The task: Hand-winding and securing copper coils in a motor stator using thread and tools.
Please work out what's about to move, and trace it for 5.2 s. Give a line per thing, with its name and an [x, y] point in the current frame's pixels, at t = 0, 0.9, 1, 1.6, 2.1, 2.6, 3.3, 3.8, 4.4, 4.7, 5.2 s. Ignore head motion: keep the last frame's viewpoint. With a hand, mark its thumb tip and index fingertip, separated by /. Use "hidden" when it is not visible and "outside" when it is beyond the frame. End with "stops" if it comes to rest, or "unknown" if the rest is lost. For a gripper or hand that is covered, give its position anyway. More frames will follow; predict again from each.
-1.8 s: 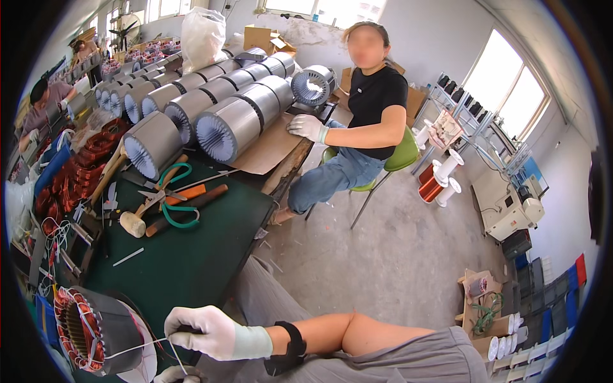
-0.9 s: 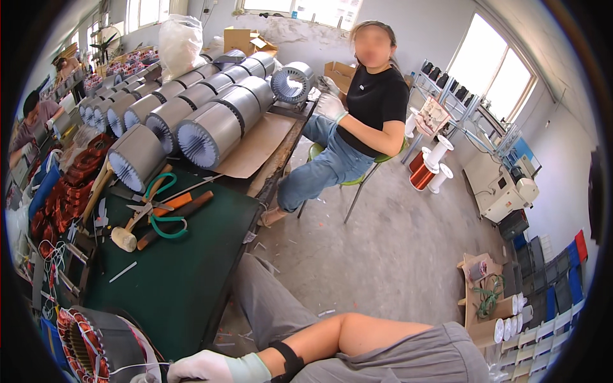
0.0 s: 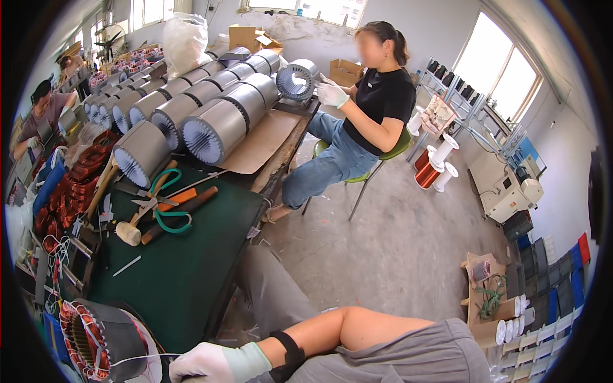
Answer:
motor stator with copper windings: [103, 342] [103, 342] [103, 342] [103, 342] [93, 339] [93, 344] [93, 344] [86, 338] [92, 339] [91, 343] [96, 340]
white lacing thread: [139, 357] [127, 372] [128, 353] [162, 363] [119, 363] [126, 361] [122, 344] [107, 352] [117, 363] [121, 364] [130, 359]
metal lacing needle: hidden hidden [192, 345] [169, 280] [123, 359] [69, 331] hidden hidden hidden outside [144, 304]
left hand: outside [197, 381]/[188, 370] [201, 375]/[193, 367] [99, 373]/[88, 356] [79, 344]/[79, 334] [62, 344]/[59, 335] [110, 366]/[102, 355] [106, 360]/[98, 350] [119, 371]/[107, 363] [123, 376]/[107, 359] [112, 359]/[106, 360]
right hand: outside/[180, 382] [166, 353]/[157, 350] [184, 274]/[172, 266] [178, 300]/[168, 304] [126, 360]/[131, 373] [143, 359]/[146, 372] [133, 279]/[128, 301] [106, 356]/[116, 362] outside outside [149, 319]/[132, 314]

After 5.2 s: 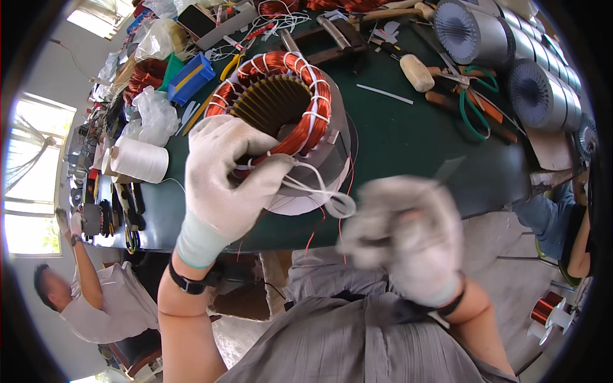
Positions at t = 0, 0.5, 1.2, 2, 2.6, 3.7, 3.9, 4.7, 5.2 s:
motor stator with copper windings: [280, 123] [278, 121] [287, 122] [290, 124] [272, 102] [279, 118] [278, 118] [271, 120] [283, 118]
white lacing thread: [321, 190] [312, 172] [310, 162] [387, 188] [300, 176] [311, 181] [294, 176] [319, 160] [283, 146]
metal lacing needle: [444, 172] [311, 189] [307, 174] [481, 233] hidden [344, 187] [323, 169] [231, 112] [244, 124]
left hand: [279, 160]/[266, 155] [260, 157]/[260, 133] [246, 136]/[259, 114] [275, 154]/[297, 143] [272, 166]/[266, 133] [272, 163]/[263, 144] [272, 165]/[263, 135] [199, 112]/[202, 104] [207, 116]/[202, 105]
right hand: [431, 192]/[397, 155] [331, 207]/[300, 211] [312, 197]/[310, 206] [409, 243]/[426, 221] [325, 210]/[314, 200] [363, 225]/[330, 207] [349, 193]/[311, 202] [355, 185]/[318, 130] [314, 185]/[299, 130]

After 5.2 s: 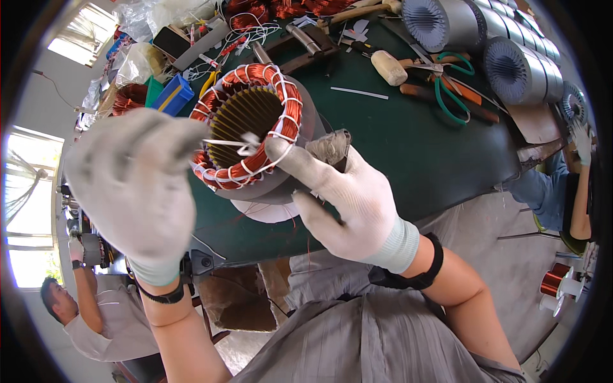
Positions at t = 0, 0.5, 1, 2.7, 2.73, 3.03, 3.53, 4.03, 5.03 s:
motor stator with copper windings: [257, 132] [263, 129] [260, 133] [249, 137] [250, 137] [250, 145] [251, 134] [256, 138] [251, 144]
white lacing thread: [259, 158] [304, 175] [292, 164] [294, 179] [295, 181] [305, 210] [295, 189] stops
metal lacing needle: [220, 143] [311, 179] [321, 167] hidden hidden hidden [272, 222] [318, 234] outside
left hand: [187, 138]/[181, 129] [266, 166]/[282, 146] [249, 155]/[268, 141] [272, 206]/[283, 179] [277, 208]/[286, 184] [308, 220]/[275, 187] [259, 197]/[271, 177] [257, 188]/[265, 159] [266, 184]/[261, 169]
right hand: [296, 192]/[271, 142] [328, 198]/[333, 201] [376, 157]/[381, 114] [301, 253]/[304, 247] [305, 260]/[307, 251] [316, 266]/[310, 252] [335, 211]/[324, 200] [327, 240]/[321, 251] [466, 17]/outside

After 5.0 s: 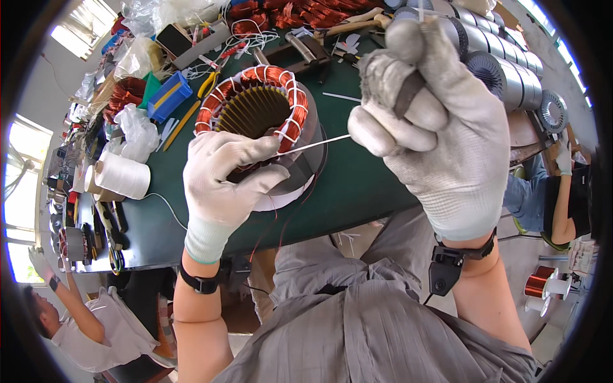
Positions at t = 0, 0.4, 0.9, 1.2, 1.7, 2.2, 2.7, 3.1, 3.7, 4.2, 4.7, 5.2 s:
motor stator with copper windings: [259, 129] [260, 118] [261, 118] [264, 120] [254, 116] [262, 115] [270, 113] [266, 118] stops
white lacing thread: [316, 145] [313, 126] [300, 131] [291, 134] [296, 126] [300, 117] [317, 130] [318, 162] [296, 164] [294, 151] stops
metal lacing needle: [421, 11] [332, 80] [284, 127] [289, 121] [283, 174] [304, 163] [324, 153] [339, 145] [288, 147] stops
left hand: [269, 167]/[267, 150] [274, 160]/[270, 152] [271, 161]/[264, 153] [272, 159]/[264, 150] [269, 161]/[259, 153] [272, 160]/[264, 146] [273, 154]/[264, 143] [276, 162]/[269, 154] [273, 157]/[267, 148] stops
right hand: [438, 31]/[379, 16] [350, 109]/[340, 99] [323, 120]/[308, 105] [300, 100]/[305, 86] [293, 150]/[259, 128] [286, 202]/[286, 190] [373, 148]/[355, 144] [332, 169]/[337, 148] [306, 156]/[306, 146] [311, 160]/[312, 149] [305, 158]/[307, 147] [303, 160]/[307, 149]

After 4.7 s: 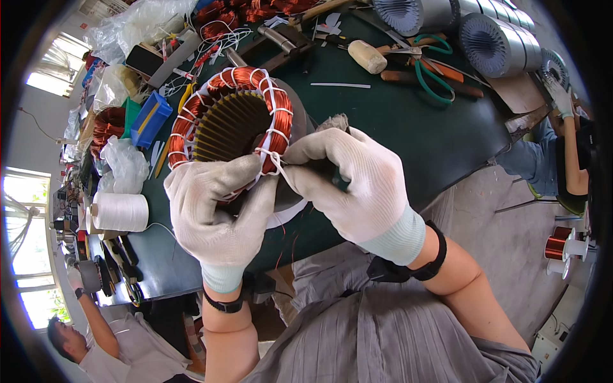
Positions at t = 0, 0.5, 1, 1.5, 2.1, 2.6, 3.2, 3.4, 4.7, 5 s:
motor stator with copper windings: [239, 134] [241, 135] [236, 137] [242, 140] [230, 140] [248, 125] [243, 135] [240, 146] [244, 139] [239, 145]
white lacing thread: [283, 172] [283, 174] [270, 183] [330, 148] [272, 157] [301, 145] [288, 205] stops
metal lacing needle: [278, 159] [278, 159] hidden hidden hidden [312, 162] [288, 216] stops
green-handled scissors: [420, 57] [420, 57] [420, 57] [420, 57] [420, 57] [420, 57] [420, 57] [410, 60] [282, 200] [343, 216]
left hand: [263, 176]/[251, 170] [264, 176]/[250, 171] [254, 180]/[247, 169] [263, 174]/[248, 166] [276, 164]/[264, 161] [293, 160]/[275, 148] [275, 185]/[248, 161] [262, 206]/[221, 176] [274, 209]/[235, 177] [271, 214]/[219, 178]
right hand: [298, 174]/[298, 161] [296, 176]/[298, 163] [272, 155]/[268, 136] [404, 96]/[383, 76] [305, 172]/[307, 155] [322, 188]/[322, 174] [435, 78]/[417, 36] [433, 72]/[410, 40] [418, 262]/[392, 160] [443, 255]/[413, 179]

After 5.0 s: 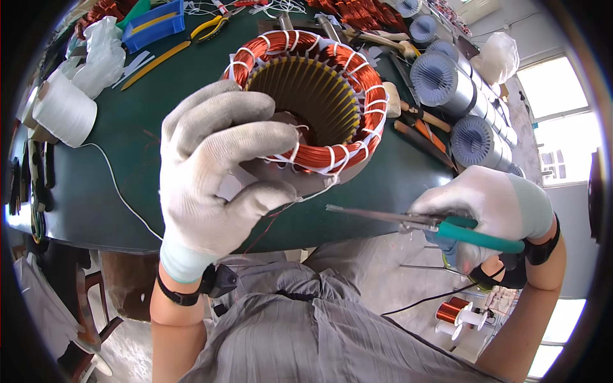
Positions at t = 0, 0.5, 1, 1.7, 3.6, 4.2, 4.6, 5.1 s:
motor stator with copper windings: [305, 110] [289, 111] [289, 111] [289, 111] [289, 111] [298, 111] [314, 105] [320, 107]
white lacing thread: [321, 190] [294, 187] [269, 208] hidden hidden hidden hidden hidden
green-handled scissors: [433, 225] [405, 211] [373, 245] [423, 143] stops
red lighter: hidden hidden hidden hidden [370, 291] [325, 227] [298, 221] [315, 215]
left hand: [296, 196]/[269, 130] [279, 204]/[282, 194] [269, 230]/[278, 230] [311, 314]/[325, 306] [326, 307]/[331, 279] [304, 190]/[285, 141] [270, 173]/[290, 135] [284, 179]/[301, 138]
right hand: [437, 273]/[418, 215] [399, 244]/[380, 203] [369, 278]/[353, 232] [310, 351]/[310, 338] [427, 282]/[367, 228] [327, 189]/[304, 244] [301, 180]/[292, 242] [322, 173]/[311, 239]

